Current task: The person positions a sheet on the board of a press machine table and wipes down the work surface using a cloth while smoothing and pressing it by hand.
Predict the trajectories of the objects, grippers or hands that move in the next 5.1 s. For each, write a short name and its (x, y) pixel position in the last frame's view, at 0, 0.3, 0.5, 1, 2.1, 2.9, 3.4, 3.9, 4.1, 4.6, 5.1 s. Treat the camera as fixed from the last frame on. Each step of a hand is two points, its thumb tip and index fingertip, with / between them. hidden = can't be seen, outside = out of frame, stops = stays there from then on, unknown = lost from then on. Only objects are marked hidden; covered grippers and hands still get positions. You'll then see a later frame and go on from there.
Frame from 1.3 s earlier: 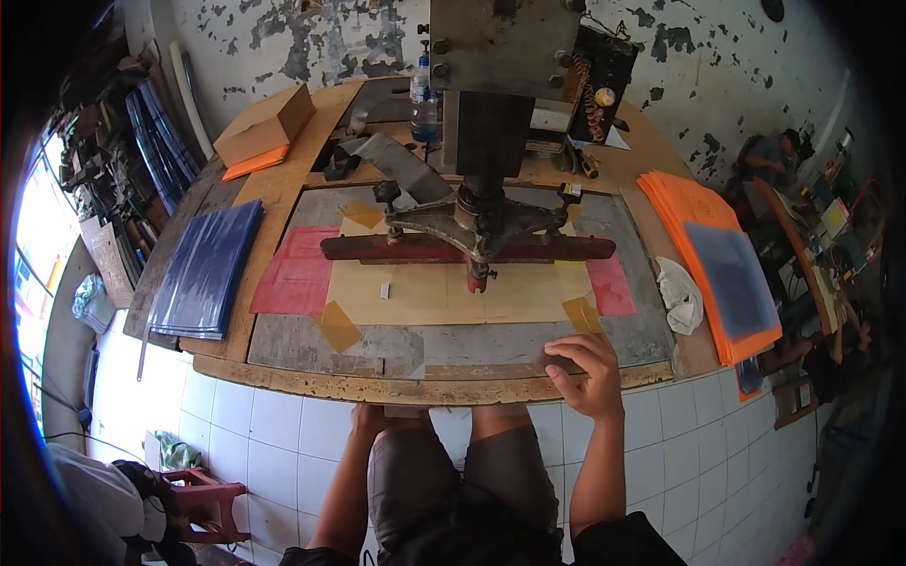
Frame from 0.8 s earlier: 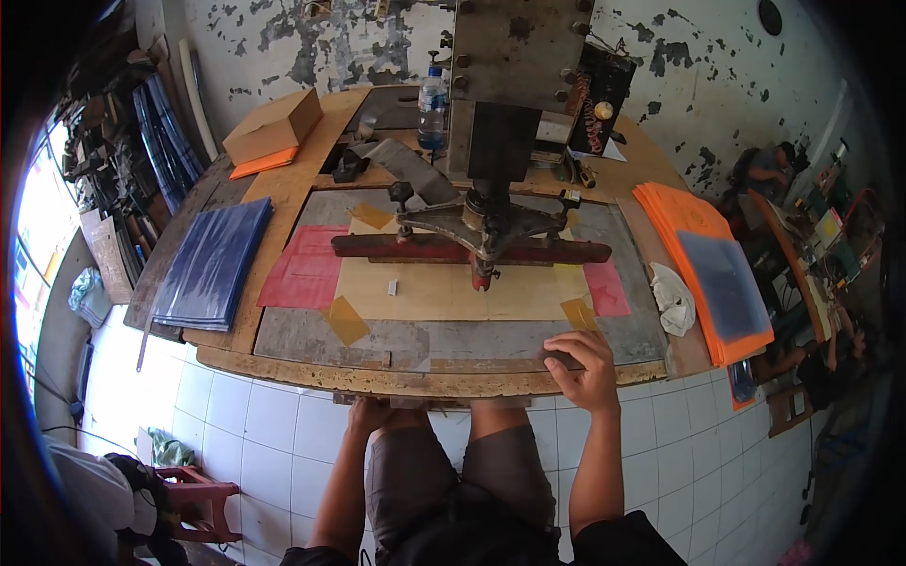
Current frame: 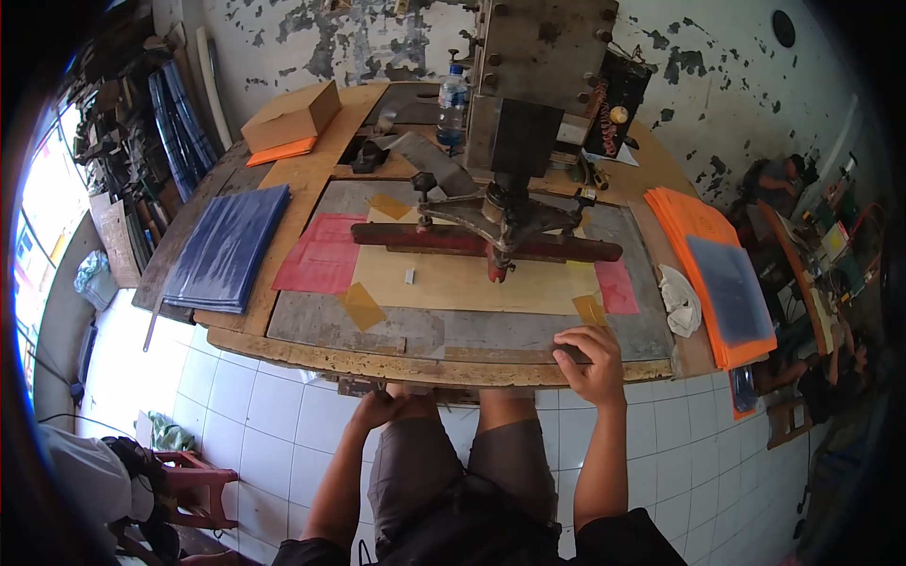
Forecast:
white cloth: (679, 300) (679, 300) (679, 300) (679, 300) (679, 300) (644, 288) (600, 292) (567, 302) (510, 331) (579, 309) (545, 312)
clear plastic sheet: (510, 351) (510, 351) (510, 351) (484, 352) (521, 396) (545, 360) (541, 363) (520, 359) (527, 366) (540, 364) (537, 359)
left hand: (407, 400)/(392, 400) (437, 435)/(434, 428) (423, 414)/(423, 405) (416, 366)/(414, 343) (459, 390)/(455, 357) (475, 380)/(477, 347) (477, 380)/(478, 348) (475, 383)/(476, 347) (477, 382)/(476, 345) (473, 369)/(466, 341) (473, 389)/(472, 366)
right hand: (556, 353)/(561, 343) (525, 392)/(532, 350) (520, 392)/(509, 363) (541, 367)/(521, 342) (568, 453)/(564, 421) (639, 309)/(647, 276) (591, 326)/(593, 293) (550, 336)/(552, 303) (506, 376)/(497, 337) (569, 346)/(572, 310) (539, 350)/(539, 315)

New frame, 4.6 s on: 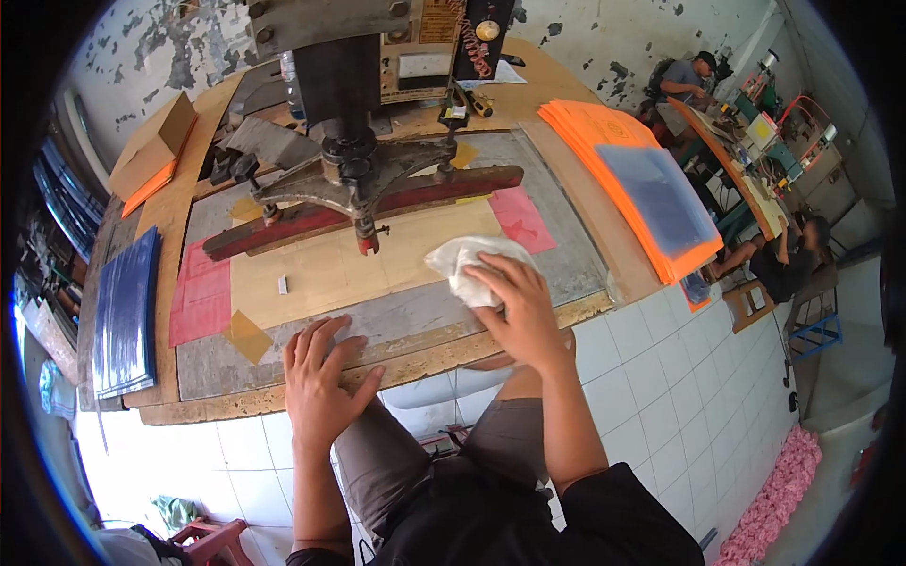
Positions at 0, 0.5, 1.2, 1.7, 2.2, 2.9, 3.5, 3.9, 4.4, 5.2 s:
white cloth: (478, 267) (436, 284) (386, 284) (497, 254) (548, 268) (477, 267) (424, 306) (388, 293) (537, 254) (493, 255)
clear plastic sheet: (456, 334) (444, 330) (435, 330) (443, 324) (443, 324) (449, 328) (437, 305) (429, 301) (434, 293) (432, 290)
left hand: (376, 371)/(358, 344) (387, 389)/(375, 366) (383, 386)/(372, 366) (385, 384)/(373, 365) (383, 386)/(369, 365) (387, 369)/(368, 333) (383, 367)/(339, 282) (386, 370)/(338, 283) (389, 368)/(366, 303) (385, 363)/(365, 305)
right hand: (479, 310)/(470, 270) (444, 327)/(430, 289) (397, 324)/(378, 289) (490, 290)/(485, 250) (539, 306)/(539, 267) (470, 310)/(469, 267) (443, 339)/(423, 301) (401, 330)/(377, 296) (535, 298)/(531, 256) (484, 295)/(487, 254)

